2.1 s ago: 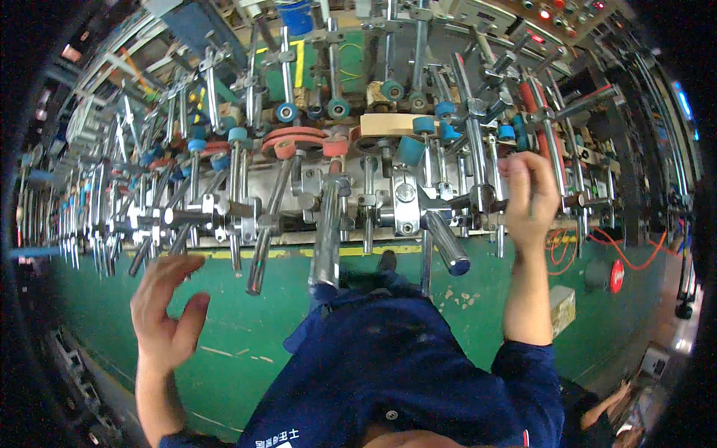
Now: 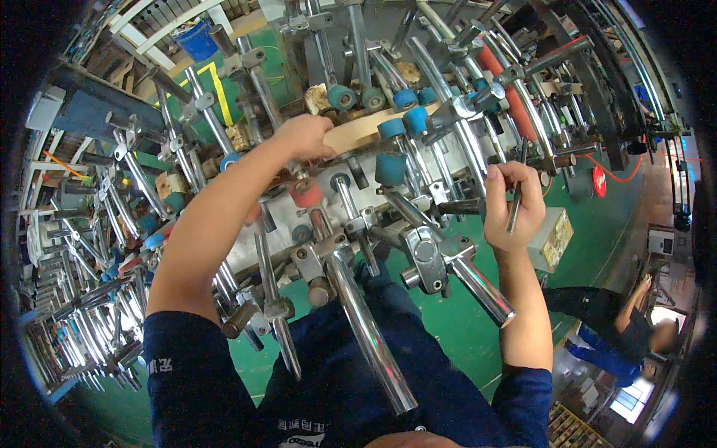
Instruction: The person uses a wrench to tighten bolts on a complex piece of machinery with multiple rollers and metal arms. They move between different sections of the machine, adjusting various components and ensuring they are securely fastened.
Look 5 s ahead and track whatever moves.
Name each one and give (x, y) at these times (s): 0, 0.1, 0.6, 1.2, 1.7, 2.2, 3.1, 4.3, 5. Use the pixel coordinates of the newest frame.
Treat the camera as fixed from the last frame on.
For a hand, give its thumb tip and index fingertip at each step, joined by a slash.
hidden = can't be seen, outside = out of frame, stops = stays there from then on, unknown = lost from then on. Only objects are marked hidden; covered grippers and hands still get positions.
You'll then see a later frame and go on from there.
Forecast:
black hex key wrench: (516, 199) (518, 195) (517, 197) (518, 195) (515, 201) (516, 202) (365, 444) hidden hidden
left hand: (332, 156)/(327, 135) (327, 152)/(323, 135) (322, 133)/(316, 132) (298, 152)/(290, 140) (235, 261)/(233, 233) (250, 345)/(247, 304) (351, 413)/(351, 415) (258, 443)/(264, 441) outside
right hand: (496, 170)/(500, 171) (495, 172)/(500, 172) (495, 169)/(501, 168) (496, 171)/(500, 169) (495, 169)/(499, 165) (494, 171)/(500, 170) (374, 447)/(355, 437) (158, 411)/(156, 406) (156, 397)/(157, 390)

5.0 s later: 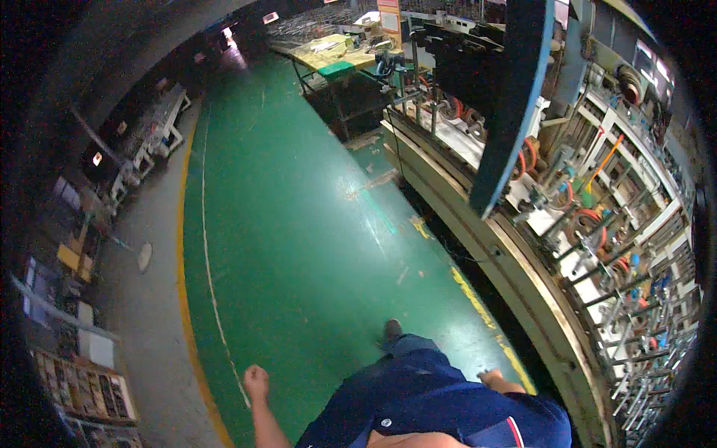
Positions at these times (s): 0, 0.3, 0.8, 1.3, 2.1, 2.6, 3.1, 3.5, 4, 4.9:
black hex key wrench: hidden (391, 221) (352, 160) (353, 99) (393, 63) (426, 54) (449, 61) (484, 78) hidden hidden
left hand: (259, 373)/(257, 372) (297, 347)/(298, 349) (242, 204)/(241, 207) (276, 136)/(276, 138) (381, 43)/(386, 41) (411, 51)/(416, 54) (464, 54)/(472, 57) (501, 74)/(509, 81) (546, 105)/(552, 116) (632, 187)/(633, 189)
right hand: (472, 373)/(480, 372) (375, 235)/(389, 225) (337, 160)/(346, 162) (342, 102)/(346, 103) (386, 61)/(388, 62) (421, 51)/(423, 54) (448, 58)/(449, 61) (482, 74)/(482, 77) (485, 107)/(482, 112) (591, 231)/(587, 232)

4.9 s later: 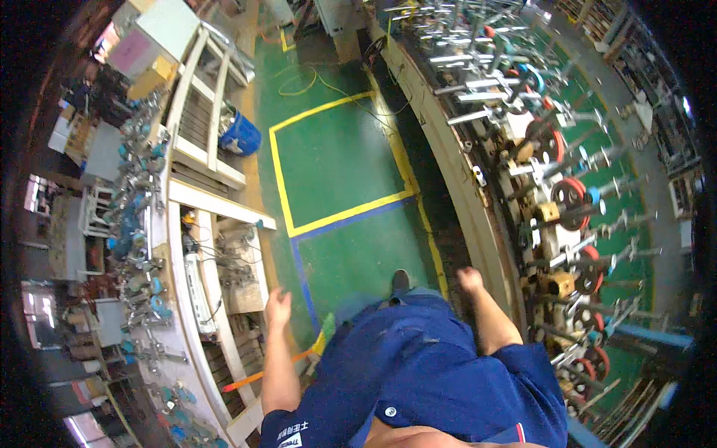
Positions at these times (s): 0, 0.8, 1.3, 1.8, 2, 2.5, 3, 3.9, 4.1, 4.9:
black hex key wrench: hidden hidden (363, 31) outside outside outside outside stops
left hand: (296, 295)/(289, 289) (225, 93)/(224, 93) (275, 56)/(274, 56) outside outside outside outside outside stops
right hand: (464, 273)/(465, 274) (394, 184)/(393, 187) (354, 34)/(357, 36) outside outside outside outside outside stops

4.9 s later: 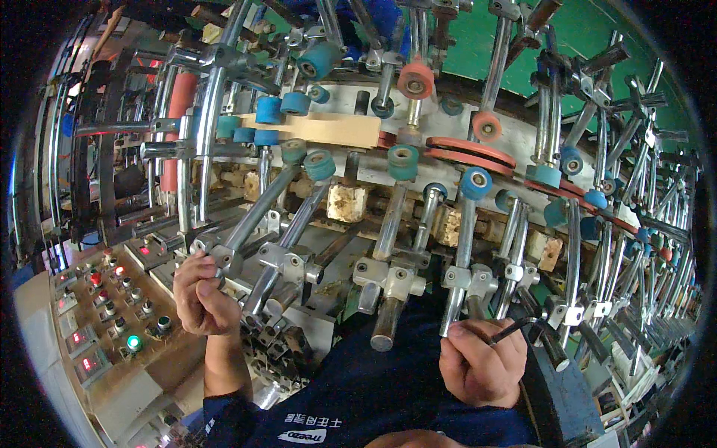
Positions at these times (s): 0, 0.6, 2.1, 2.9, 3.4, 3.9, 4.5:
black hex key wrench: (513, 329) (534, 313) (212, 176) (264, 232) (262, 231) (264, 233) (252, 232)
left hand: (199, 281)/(210, 280) (209, 270)/(215, 271) (203, 241)/(213, 219) (196, 249)/(209, 225) (194, 255)/(207, 228) stops
right hand: (444, 341)/(452, 331) (470, 322)/(472, 318) (224, 183)/(246, 162) (271, 239)/(277, 227) (275, 238)/(282, 228) (276, 240)/(281, 231) (267, 241)/(271, 229)

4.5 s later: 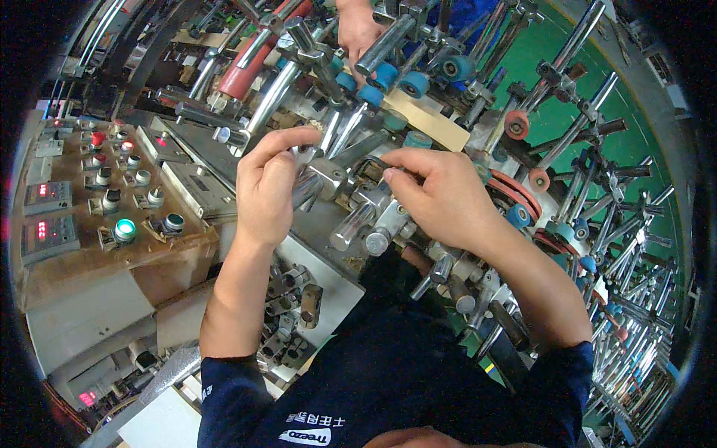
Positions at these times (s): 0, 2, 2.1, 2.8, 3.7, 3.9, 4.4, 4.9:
black hex key wrench: (372, 161) (360, 157) (358, 157) (354, 150) (363, 149) (354, 155) stops
left hand: (284, 155)/(315, 137) (293, 154)/(318, 142) (294, 155)/(320, 142) (295, 143)/(320, 134) (311, 151)/(323, 139) (313, 149)/(325, 139) (316, 148)/(327, 142) (316, 153)/(328, 141)
right hand: (393, 176)/(389, 169) (371, 172)/(385, 162) (370, 170)/(384, 162) (363, 160)/(380, 160) (381, 160)/(385, 180) (370, 163)/(365, 181) (371, 179)/(384, 179) (369, 166)/(383, 159)

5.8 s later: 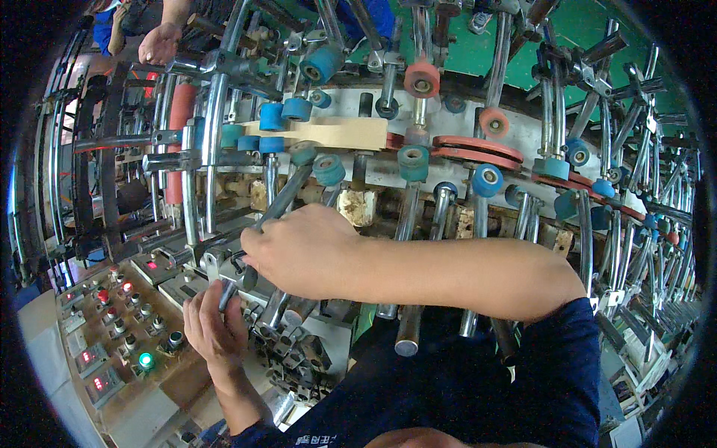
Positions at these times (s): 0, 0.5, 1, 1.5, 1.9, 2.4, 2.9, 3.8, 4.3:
black hex key wrench: (239, 256) (242, 256) (240, 258) (235, 259) hidden hidden hidden (249, 252) (262, 247)
metal arm with green roller: (270, 216) (271, 217) (269, 218) (270, 214) (270, 217) (271, 216) (271, 215) (260, 227) (253, 242)
left hand: (233, 296)/(215, 282) (238, 297)/(217, 285) (188, 269)/(208, 250) (213, 264)/(222, 253) (213, 262)/(223, 253) (209, 263)/(224, 251) (207, 263)/(224, 251) (217, 261)/(228, 249) (186, 267)/(212, 238)
right hand: (257, 262)/(273, 250) (260, 262)/(274, 248) (259, 262)/(275, 249) (260, 262)/(271, 251) (268, 262)/(272, 249) (270, 261)/(274, 249) (269, 261)/(274, 249) (272, 255)/(279, 245) (278, 251)/(280, 238)

